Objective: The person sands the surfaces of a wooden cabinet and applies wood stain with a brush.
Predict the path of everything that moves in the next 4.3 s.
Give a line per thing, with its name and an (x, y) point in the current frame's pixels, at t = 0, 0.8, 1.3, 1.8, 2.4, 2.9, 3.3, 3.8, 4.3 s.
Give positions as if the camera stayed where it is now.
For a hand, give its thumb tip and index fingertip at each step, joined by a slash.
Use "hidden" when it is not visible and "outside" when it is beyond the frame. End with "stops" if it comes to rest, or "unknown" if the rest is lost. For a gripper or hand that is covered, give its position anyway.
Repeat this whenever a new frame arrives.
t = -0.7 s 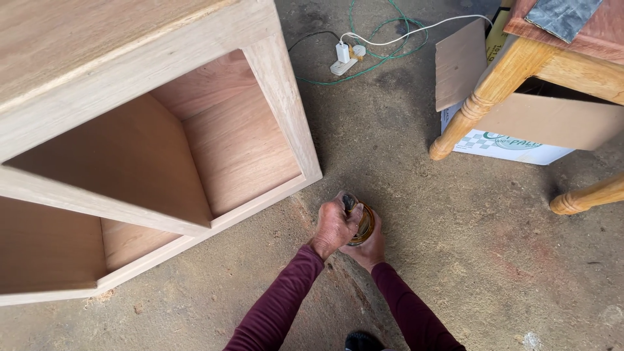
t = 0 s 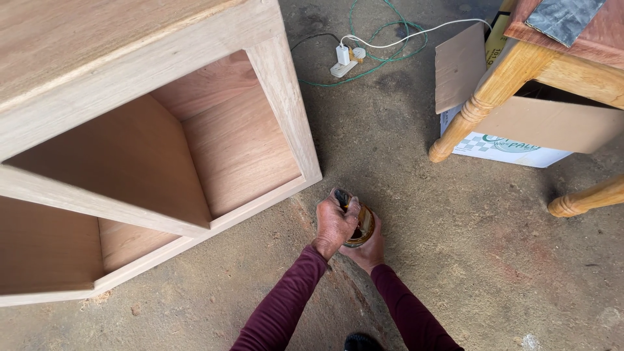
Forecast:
paintbrush with black and amber handle: (346, 206) (333, 214) (326, 214) (341, 223) (353, 217) (316, 228) (312, 194) (306, 158) (299, 171)
open can of wood stain: (360, 228) (355, 225) (352, 225) (357, 226) (363, 229) (352, 224) (357, 227) (388, 240) (385, 239)
left hand: (356, 200)/(350, 203) (342, 207)/(334, 207) (329, 206)/(321, 207) (348, 225)/(344, 222) (363, 215)/(358, 207) (315, 222)/(314, 226) (316, 208)/(306, 205) (305, 182)/(312, 167) (298, 192)/(304, 181)
right hand: (337, 243)/(368, 208) (336, 244)/(367, 211) (335, 245)/(367, 210) (335, 245)/(367, 211) (335, 243)/(366, 209) (336, 244)/(367, 212) (340, 247)/(371, 215) (366, 258)/(405, 232) (364, 257)/(402, 230)

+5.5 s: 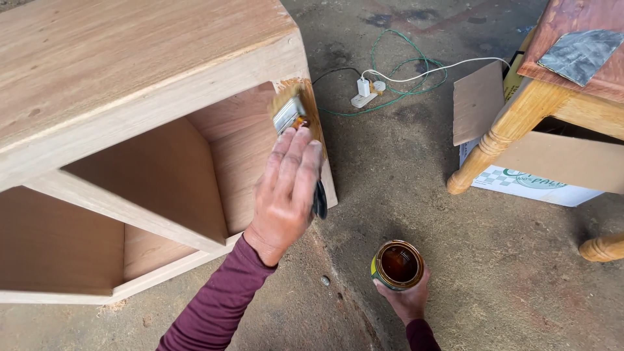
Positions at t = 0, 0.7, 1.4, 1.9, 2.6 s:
paintbrush with black and amber handle: (302, 132) (300, 119) (325, 212) (314, 186) (311, 166)
left hand: (309, 169)/(313, 142) (291, 154)/(299, 121) (316, 233)/(329, 217) (320, 211)/(325, 196) (331, 192)/(327, 177)

